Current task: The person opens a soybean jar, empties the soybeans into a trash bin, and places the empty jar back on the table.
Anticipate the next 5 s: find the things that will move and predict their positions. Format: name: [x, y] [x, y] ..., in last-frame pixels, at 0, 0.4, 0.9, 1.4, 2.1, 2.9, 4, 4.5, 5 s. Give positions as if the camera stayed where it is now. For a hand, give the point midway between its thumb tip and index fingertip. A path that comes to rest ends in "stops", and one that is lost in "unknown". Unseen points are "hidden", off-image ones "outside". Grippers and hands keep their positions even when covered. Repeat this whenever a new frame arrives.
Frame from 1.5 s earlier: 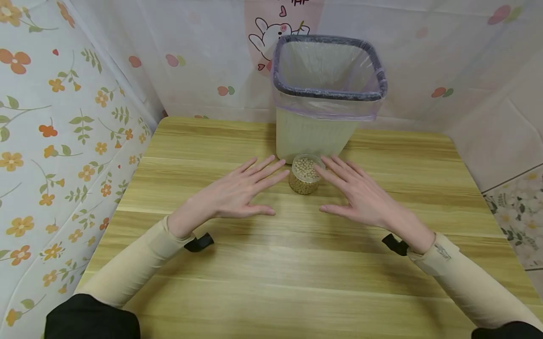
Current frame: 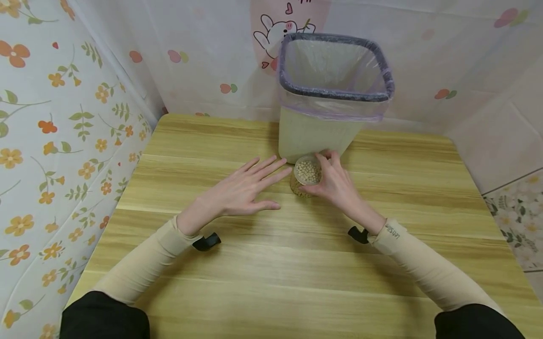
clear plastic jar: [306, 178] [306, 183] [308, 187] [304, 194] [304, 221] [305, 211] [305, 202] [310, 224] [311, 255]
round clear plastic lid: [308, 170] [308, 176] [310, 179] [304, 188] [302, 209] [305, 203] [305, 197] [312, 214] [314, 247]
yellow soybeans: [306, 176] [306, 181] [309, 184] [304, 192] [303, 215] [304, 206] [304, 198] [311, 218] [311, 249]
right hand: [311, 171] [311, 176] [309, 179] [309, 186] [309, 198] [301, 211] [303, 201] [309, 223] [313, 259]

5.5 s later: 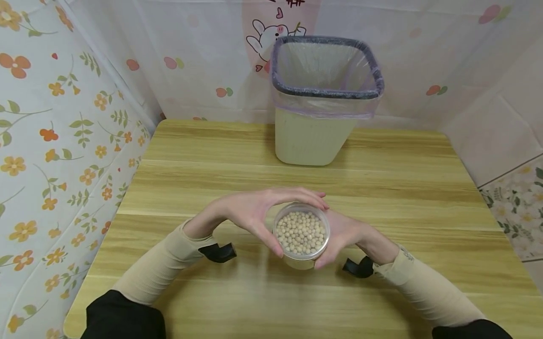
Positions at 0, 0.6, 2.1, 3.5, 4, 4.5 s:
clear plastic jar: [301, 238] [302, 207] [318, 187] [350, 187] stops
round clear plastic lid: [301, 231] [302, 203] [300, 178] [295, 203] [294, 209] [293, 210]
yellow soybeans: [301, 234] [302, 205] [317, 186] [350, 184] stops
left hand: [307, 232] [307, 205] [303, 179] [300, 203] [300, 208] [299, 208]
right hand: [302, 238] [300, 208] [315, 186] [346, 185] stops

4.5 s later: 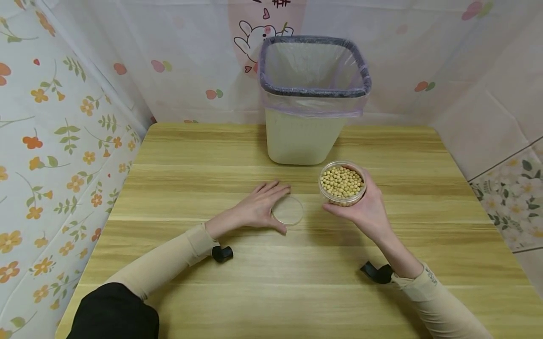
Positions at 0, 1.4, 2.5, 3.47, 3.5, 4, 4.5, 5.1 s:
clear plastic jar: [342, 186] [387, 114] [376, 35] [338, 46] [337, 46] [332, 49] stops
yellow soybeans: [342, 184] [386, 111] [375, 37] [335, 45] [334, 46] [328, 50] [328, 53] [329, 55]
left hand: [292, 208] [259, 85] [266, 80] stops
right hand: [337, 185] [377, 111] [374, 27] [335, 40] [334, 40] [330, 45] [332, 48] [335, 49]

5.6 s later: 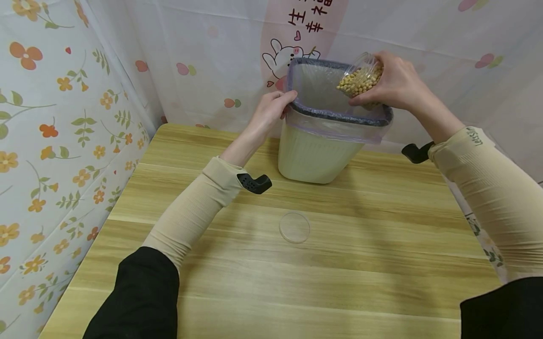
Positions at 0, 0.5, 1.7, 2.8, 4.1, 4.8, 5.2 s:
yellow soybeans: [359, 83] [358, 85] [359, 88] [359, 87] [357, 90] stops

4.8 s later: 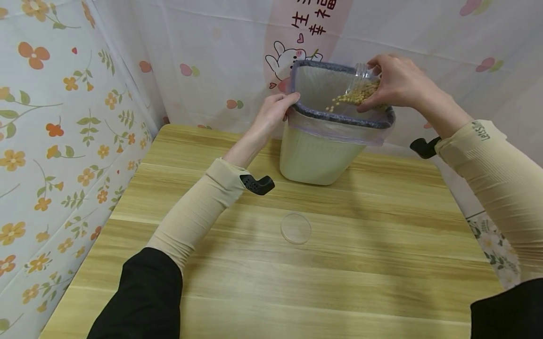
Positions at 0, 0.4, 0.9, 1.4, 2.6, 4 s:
clear plastic jar: [367, 85] [368, 85] [365, 87] [362, 87] [353, 84] [373, 64]
right hand: [368, 84] [368, 85] [366, 87] [364, 86] [360, 81] [379, 62]

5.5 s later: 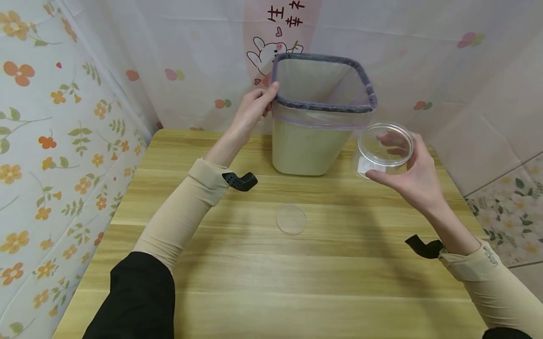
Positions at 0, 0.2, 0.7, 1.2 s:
clear plastic jar: [383, 152] [373, 168] [343, 198] hidden
left hand: [276, 94] [273, 95] [272, 118] unknown
right hand: [382, 154] [371, 170] [344, 199] unknown

